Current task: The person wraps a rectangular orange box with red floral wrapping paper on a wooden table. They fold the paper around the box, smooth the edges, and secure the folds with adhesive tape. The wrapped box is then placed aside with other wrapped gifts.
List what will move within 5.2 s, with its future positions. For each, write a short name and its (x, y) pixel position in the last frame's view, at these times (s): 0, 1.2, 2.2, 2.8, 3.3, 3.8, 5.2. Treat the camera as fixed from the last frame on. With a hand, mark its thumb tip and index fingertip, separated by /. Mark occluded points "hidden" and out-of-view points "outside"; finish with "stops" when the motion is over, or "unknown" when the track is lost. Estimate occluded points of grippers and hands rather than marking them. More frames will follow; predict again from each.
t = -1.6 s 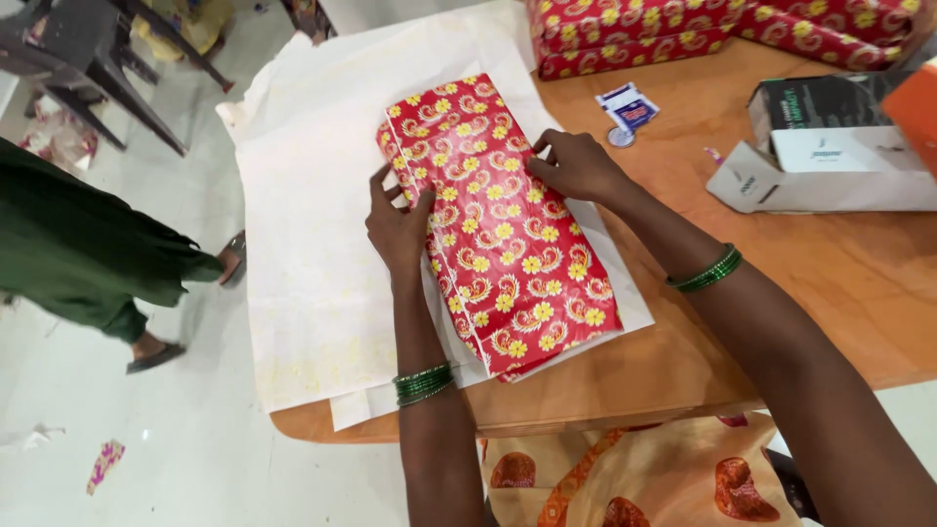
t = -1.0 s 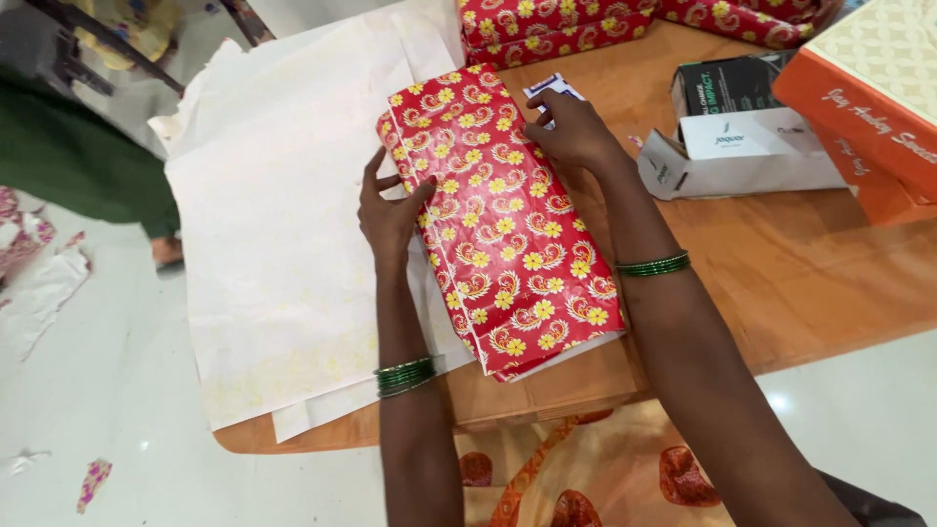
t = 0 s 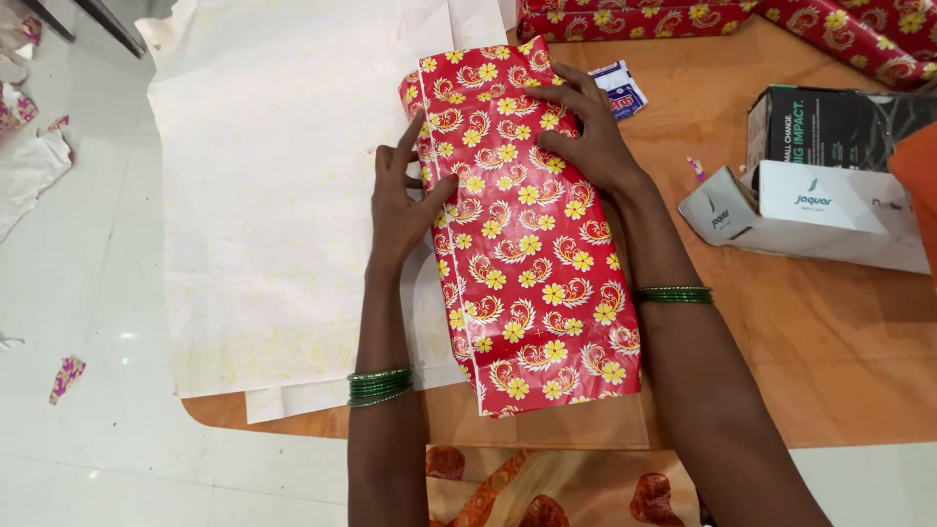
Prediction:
left hand: (453, 184)/(419, 120) (441, 159)/(440, 133) (444, 142)/(403, 108) (443, 149)/(396, 115) (447, 152)/(417, 119) (446, 153)/(424, 129) (447, 131)/(427, 122)
right hand: (538, 148)/(530, 93) (498, 174)/(493, 134) (498, 172)/(453, 126) (492, 187)/(449, 131) (548, 81)/(579, 60) (549, 97)/(557, 98) (541, 101)/(551, 84)

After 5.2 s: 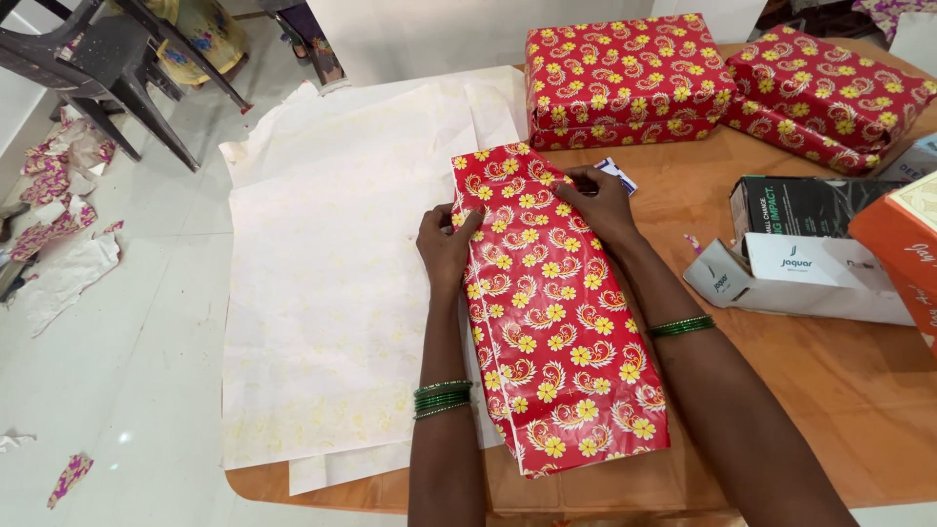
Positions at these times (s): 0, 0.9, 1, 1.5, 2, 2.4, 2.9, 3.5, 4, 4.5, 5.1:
right hand: (556, 189)/(563, 175) (538, 132)/(518, 141) (536, 128)/(515, 143) (539, 125)/(536, 152) (515, 140)/(534, 158) (546, 146)/(551, 148) (540, 138)/(558, 158) (532, 138)/(548, 152) (579, 173)/(582, 178) (570, 179)/(566, 189) (563, 180)/(559, 191)

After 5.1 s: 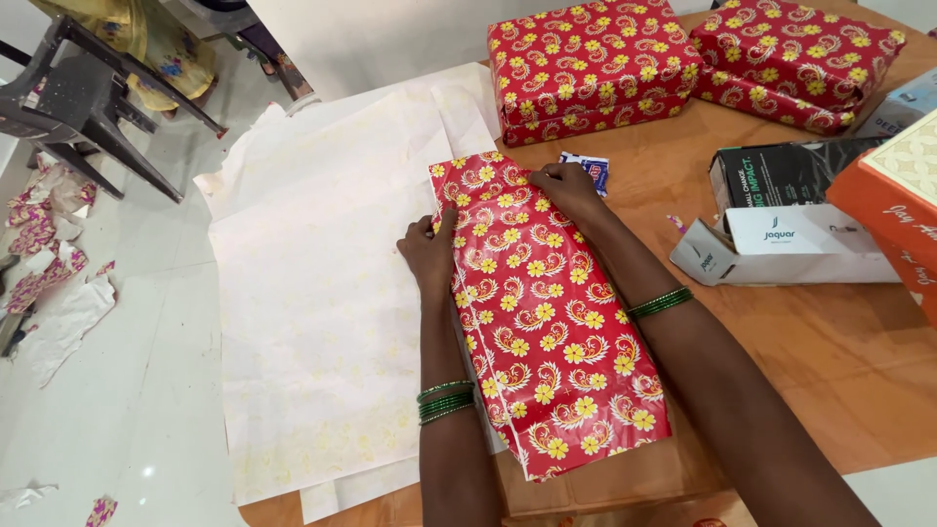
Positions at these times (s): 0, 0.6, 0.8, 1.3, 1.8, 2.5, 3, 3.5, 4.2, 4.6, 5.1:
left hand: (455, 212)/(440, 224) (452, 209)/(433, 214) (451, 208)/(433, 214) (452, 207)/(438, 214) (453, 210)/(446, 220) (453, 211)/(440, 219) (452, 209)/(442, 220) (442, 202)/(430, 205) (428, 192)/(433, 195) (426, 203)/(431, 201) (420, 213)/(408, 179)
right hand: (531, 176)/(530, 187) (520, 151)/(520, 151) (504, 140)/(500, 147) (509, 147)/(482, 145) (507, 140)/(492, 132) (538, 177)/(537, 184) (536, 174)/(541, 179) (538, 160)/(540, 166) (533, 146)/(530, 153) (526, 143)/(526, 152) (525, 143)/(521, 153)

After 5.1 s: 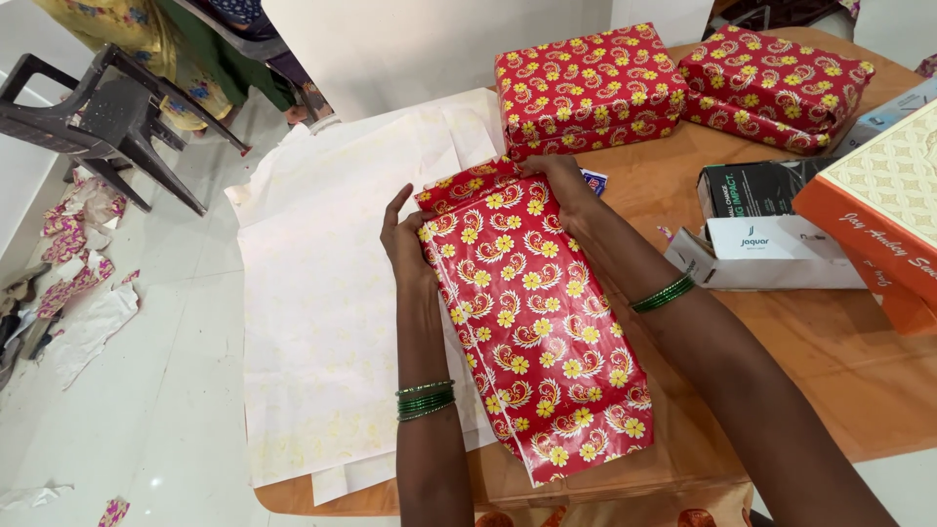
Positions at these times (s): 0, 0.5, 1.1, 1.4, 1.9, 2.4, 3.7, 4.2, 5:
long box partly wrapped in red floral paper: (533, 316) (530, 316) (535, 329) (540, 333) (550, 344) stops
left hand: (427, 221)/(417, 190) (418, 225)/(428, 216) (433, 205)/(429, 237) (451, 225)/(426, 229) (458, 242)/(445, 239) (454, 249)/(463, 235) (464, 240)/(460, 249) (457, 241)/(438, 241) (437, 249)/(439, 227)
right hand: (525, 161)/(521, 170) (525, 170)/(514, 170) (507, 197)/(517, 188) (507, 204)/(509, 192) (519, 218)/(508, 216) (524, 215)/(520, 215) (502, 231)/(512, 219) (503, 234)/(511, 230) (507, 237)/(518, 236)

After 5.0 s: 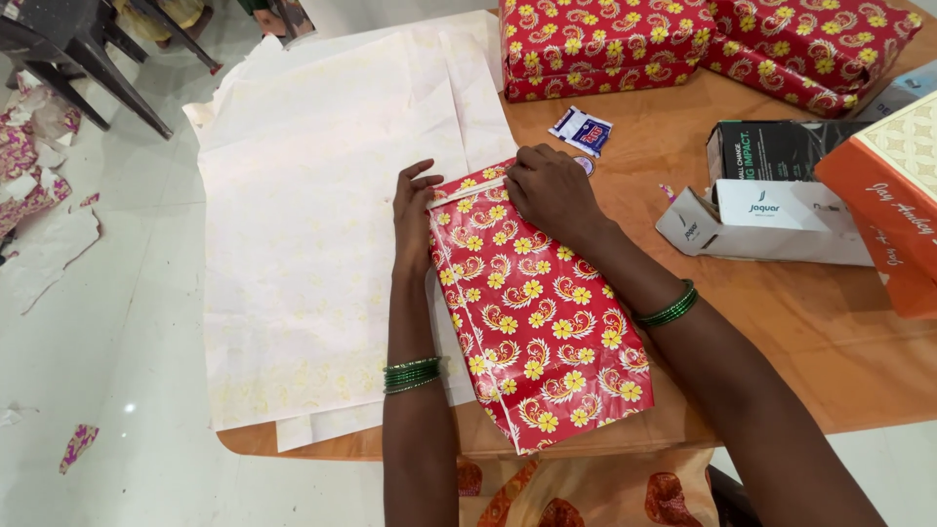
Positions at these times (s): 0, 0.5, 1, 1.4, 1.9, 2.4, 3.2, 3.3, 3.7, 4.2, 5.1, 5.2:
long box partly wrapped in red floral paper: (536, 300) (537, 299) (537, 298) (531, 295) (525, 262) stops
left hand: (427, 188)/(431, 164) (445, 188)/(421, 172) (446, 190)/(422, 200) (449, 188)/(422, 184) (481, 185)/(452, 145) (501, 176)/(471, 137) (509, 171)/(475, 133) (508, 172)/(477, 135) (520, 157)/(503, 112) (509, 156)/(491, 130) (502, 164)/(486, 144) (501, 163)/(487, 150)
right hand: (506, 180)/(518, 179) (507, 179)/(518, 178) (517, 169)/(519, 160) (518, 169)/(525, 164) (545, 144)/(551, 141) (539, 147)/(546, 141) (539, 158)/(537, 135) (538, 158)/(532, 124) (536, 160)/(531, 145) (538, 157)/(533, 147) (522, 165)/(528, 127) (519, 166)/(530, 139)

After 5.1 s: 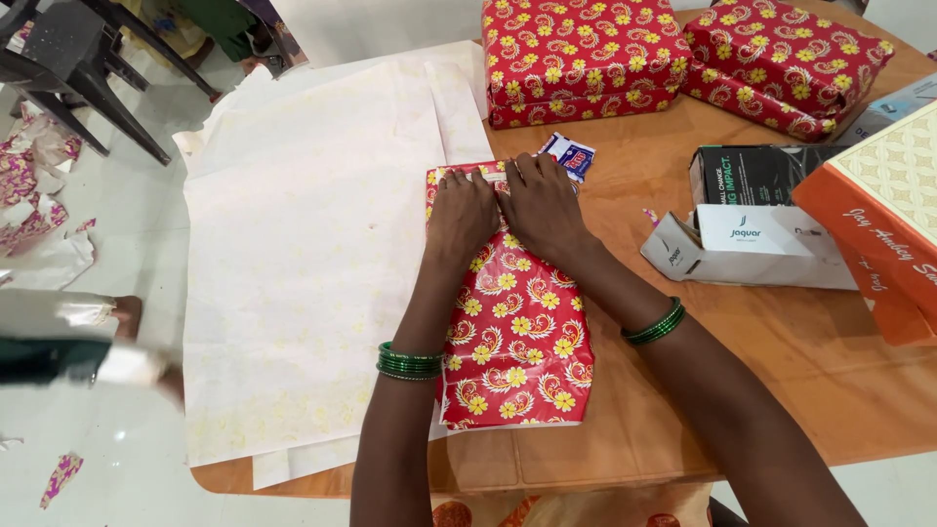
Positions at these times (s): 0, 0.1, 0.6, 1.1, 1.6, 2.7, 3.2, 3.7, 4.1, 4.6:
long box partly wrapped in red floral paper: (509, 293) (510, 294) (512, 294) (513, 288) (511, 287) (490, 268) stops
left hand: (485, 193)/(469, 174) (484, 192)/(470, 180) (482, 185)/(474, 176) (478, 185)/(472, 187) (484, 192)/(470, 174) (453, 186)/(431, 165) (454, 187)/(429, 165) (453, 188)/(428, 165) (455, 186)/(430, 163) (398, 241)/(409, 210)
right hand: (502, 195)/(507, 158) (499, 195)/(509, 169) (503, 194)/(513, 177) (507, 194)/(514, 182) (516, 236)/(523, 196) (499, 220)/(502, 198) (502, 221)/(502, 200) (515, 242)/(517, 228) (518, 251)/(517, 232) (520, 251)/(520, 236)

